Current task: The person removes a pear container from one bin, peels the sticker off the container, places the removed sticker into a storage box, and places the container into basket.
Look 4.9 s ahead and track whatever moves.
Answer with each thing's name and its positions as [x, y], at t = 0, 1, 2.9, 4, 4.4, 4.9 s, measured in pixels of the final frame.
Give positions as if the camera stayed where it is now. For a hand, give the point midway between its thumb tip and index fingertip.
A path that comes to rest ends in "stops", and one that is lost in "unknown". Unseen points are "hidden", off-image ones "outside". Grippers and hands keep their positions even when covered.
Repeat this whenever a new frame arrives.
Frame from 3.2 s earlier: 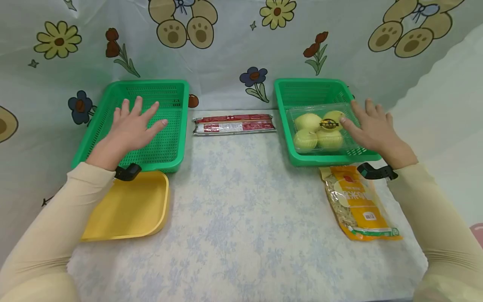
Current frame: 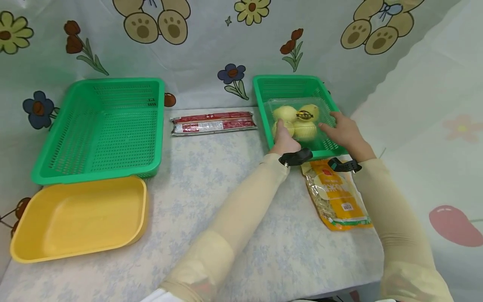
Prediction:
clear plastic pear container: [299, 122] [297, 119] [301, 106] [285, 89] [240, 97] [214, 124]
black and yellow sticker: [304, 115] [303, 112] [310, 98] [293, 81] [245, 90] [219, 117]
left hand: [287, 127] [291, 125] [297, 119] [256, 107] [212, 108] [185, 132]

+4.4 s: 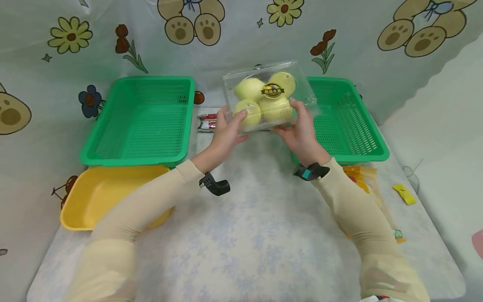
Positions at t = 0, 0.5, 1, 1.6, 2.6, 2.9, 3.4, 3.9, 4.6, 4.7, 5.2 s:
clear plastic pear container: [266, 96] [239, 122] [238, 141] [242, 149] stops
black and yellow sticker: [272, 90] [245, 116] [243, 136] [245, 144] stops
left hand: [239, 107] [212, 129] [210, 147] [212, 155] [206, 152] [206, 150] [189, 137] [180, 133] [239, 128] [241, 128] [248, 124]
right hand: [296, 99] [277, 131] [274, 155] [277, 164] [280, 165] [285, 168] [305, 170] [317, 138] [274, 125] [272, 126] [270, 129]

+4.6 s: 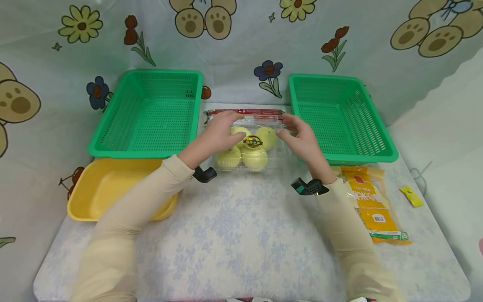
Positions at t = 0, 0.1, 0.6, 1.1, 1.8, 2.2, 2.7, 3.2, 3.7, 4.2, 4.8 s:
left hand: [247, 124] [250, 125] [257, 121] [260, 130] [260, 140] [260, 142] [259, 143] [259, 143] [259, 141] [258, 139] [258, 143]
right hand: [283, 122] [281, 124] [279, 127] [280, 129] [279, 130] [278, 132] stops

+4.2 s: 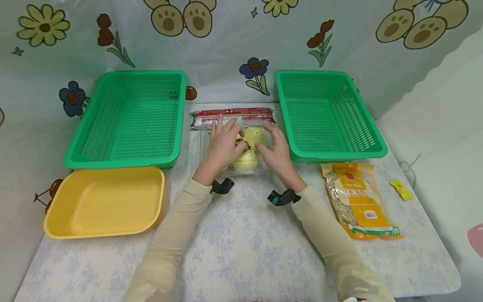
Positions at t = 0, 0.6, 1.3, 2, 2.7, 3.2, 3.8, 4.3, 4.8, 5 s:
black and yellow sticker: [242, 144] [243, 145] [243, 146] [240, 140] [214, 141] [145, 165] [106, 195] [112, 200] stops
left hand: [245, 140] [245, 144] [245, 138] [240, 132] [209, 134] [137, 158] [98, 190] [105, 196] stops

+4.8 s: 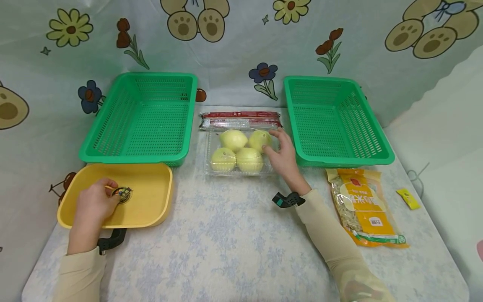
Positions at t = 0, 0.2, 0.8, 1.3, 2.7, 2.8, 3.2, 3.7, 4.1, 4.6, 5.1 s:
clear plastic pear container: [243, 150] [243, 150] [243, 151] [243, 150] [244, 150] [244, 150] [244, 150] [244, 150] [243, 151] [240, 139] [214, 110]
left hand: [118, 193] [118, 193] [116, 190] [129, 173] [217, 136] [217, 137] [215, 138] [213, 138] [213, 137] [208, 123] [171, 94]
right hand: [270, 138] [270, 139] [270, 139] [270, 140] [273, 135] [274, 135] [274, 135] [274, 135] [273, 134] [273, 126] [263, 98]

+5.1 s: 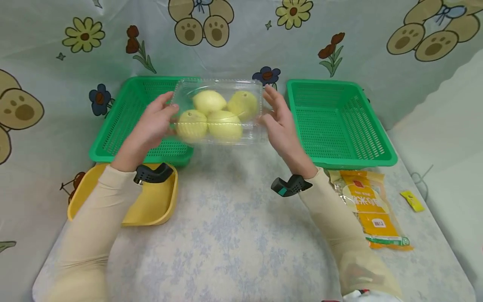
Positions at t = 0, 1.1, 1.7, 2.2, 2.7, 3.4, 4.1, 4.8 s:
clear plastic pear container: [218, 112] [144, 113] [146, 121] [148, 124] [150, 126] stops
left hand: [177, 96] [108, 96] [113, 107] [116, 108] [118, 115] unknown
right hand: [266, 100] [179, 103] [180, 111] [177, 116] [178, 115] [177, 114] [174, 125] [178, 126]

